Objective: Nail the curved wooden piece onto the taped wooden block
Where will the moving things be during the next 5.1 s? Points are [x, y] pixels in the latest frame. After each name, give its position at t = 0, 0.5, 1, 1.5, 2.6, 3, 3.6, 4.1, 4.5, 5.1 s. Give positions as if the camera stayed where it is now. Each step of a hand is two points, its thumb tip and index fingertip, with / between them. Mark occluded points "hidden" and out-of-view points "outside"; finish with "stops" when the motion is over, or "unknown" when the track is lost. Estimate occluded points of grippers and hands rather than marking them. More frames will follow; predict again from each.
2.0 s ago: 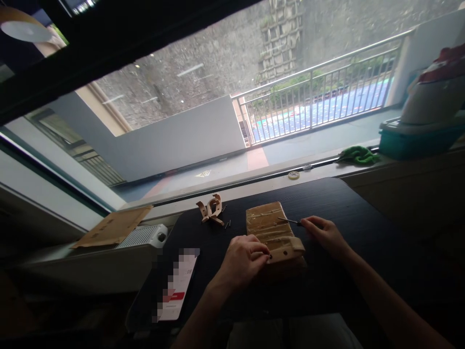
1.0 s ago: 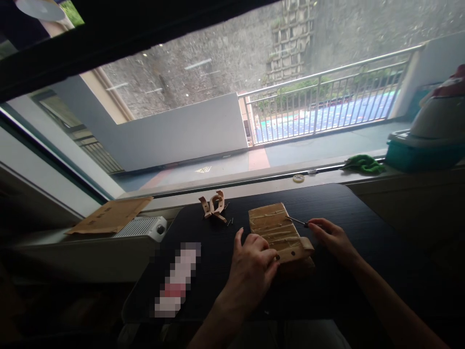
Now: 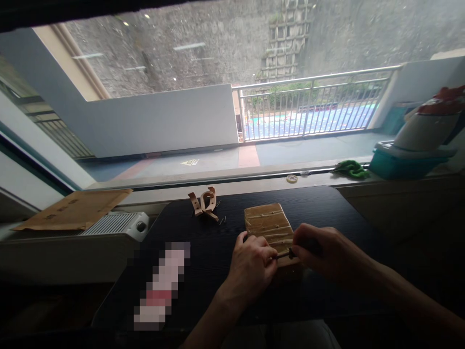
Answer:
dark-handled screwdriver: [293, 252] [286, 245] [274, 247] hidden hidden hidden hidden hidden hidden hidden
right hand: [299, 249]/[299, 251] [288, 250]/[289, 252] [285, 249]/[284, 257] [285, 245]/[284, 252] [282, 247]/[284, 250] [277, 251]/[284, 250] [280, 250]/[288, 248] [288, 246]/[291, 252] [287, 252]/[285, 255] unknown

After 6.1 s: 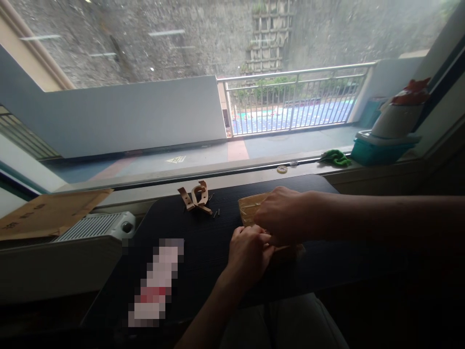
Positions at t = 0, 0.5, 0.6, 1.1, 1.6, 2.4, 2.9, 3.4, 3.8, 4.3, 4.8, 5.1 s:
right hand: [273, 237]/[276, 233] [274, 235]/[280, 233] [276, 235]/[280, 234] [275, 232]/[283, 230] [277, 232]/[281, 233] [275, 234]/[281, 230] [281, 231]/[288, 236] [283, 230]/[282, 237] [278, 233]/[282, 236] [277, 229]/[287, 235] stops

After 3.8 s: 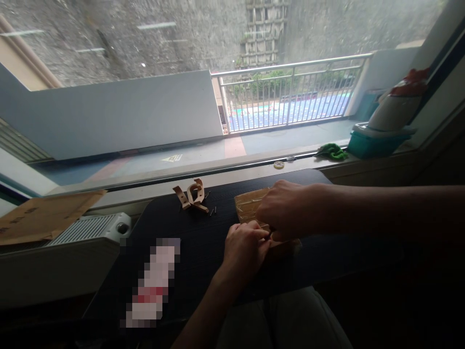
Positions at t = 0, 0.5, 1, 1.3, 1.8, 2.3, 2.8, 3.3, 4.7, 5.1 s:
dark-handled screwdriver: hidden hidden hidden hidden hidden hidden hidden hidden [300, 219] [281, 231]
left hand: [268, 239]/[271, 243] [270, 240]/[273, 241] [269, 241]/[269, 247] [267, 240]/[272, 241] [270, 239]/[274, 241] [269, 240]/[270, 243] [270, 239]/[270, 242] [268, 240]/[271, 242] [268, 246]/[267, 232] [268, 240]/[269, 240]
right hand: [273, 230]/[277, 233] [272, 226]/[282, 231] [274, 228]/[284, 229] [274, 228]/[282, 230] [274, 227]/[283, 231] [278, 226]/[275, 229] [278, 230]/[274, 231] [273, 226]/[279, 223] [310, 225]/[299, 219] [288, 232]/[292, 236]

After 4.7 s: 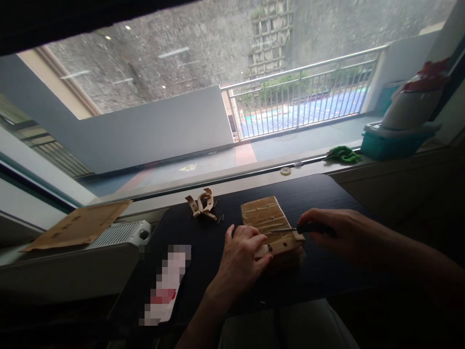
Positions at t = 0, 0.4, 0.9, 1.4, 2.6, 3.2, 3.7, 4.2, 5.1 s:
dark-handled screwdriver: [300, 229] [279, 241] [273, 240] [269, 233] [267, 238] stops
left hand: [271, 255]/[271, 241] [271, 249]/[273, 249] [271, 248]/[275, 252] [272, 250]/[273, 253] [271, 249]/[275, 253] [272, 249]/[274, 252] [271, 248]/[272, 255] [271, 248]/[273, 253] [264, 258]/[246, 224]
right hand: [310, 235]/[300, 228] [286, 242]/[290, 247] [283, 241]/[286, 249] [272, 235]/[274, 239] [271, 231]/[279, 241] [277, 232]/[282, 244] [276, 230]/[272, 242] [277, 229]/[274, 242] [267, 233]/[273, 236]

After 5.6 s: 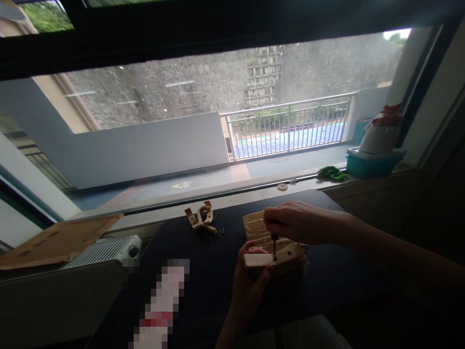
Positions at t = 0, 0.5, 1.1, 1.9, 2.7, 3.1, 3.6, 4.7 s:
dark-handled screwdriver: [274, 238] [275, 243] [277, 239] [277, 250] [274, 242] hidden hidden hidden
left hand: [270, 266]/[256, 243] [268, 264]/[263, 253] [268, 262]/[263, 250] [278, 265]/[280, 261] [275, 258]/[277, 260] [272, 258]/[278, 261] [272, 259]/[280, 261] [273, 259]/[278, 264]
right hand: [270, 228]/[274, 230] [276, 241]/[271, 238] [273, 240]/[271, 230] [274, 244]/[275, 241] [279, 237]/[281, 245] [277, 239]/[278, 246] [278, 241]/[282, 243] [282, 236]/[280, 246]

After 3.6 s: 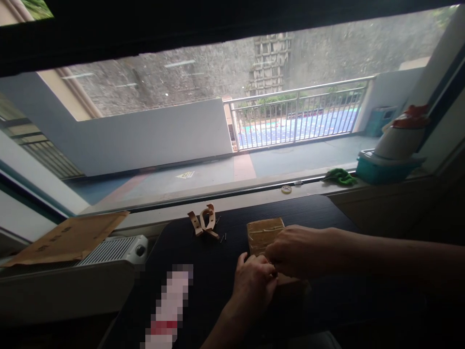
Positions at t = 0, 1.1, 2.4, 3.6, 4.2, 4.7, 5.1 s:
right hand: [282, 270]/[286, 271] [286, 263]/[284, 273] [287, 266]/[286, 273] [287, 270]/[286, 275] [284, 269]/[285, 274] [284, 261]/[286, 265] [283, 261]/[285, 269]

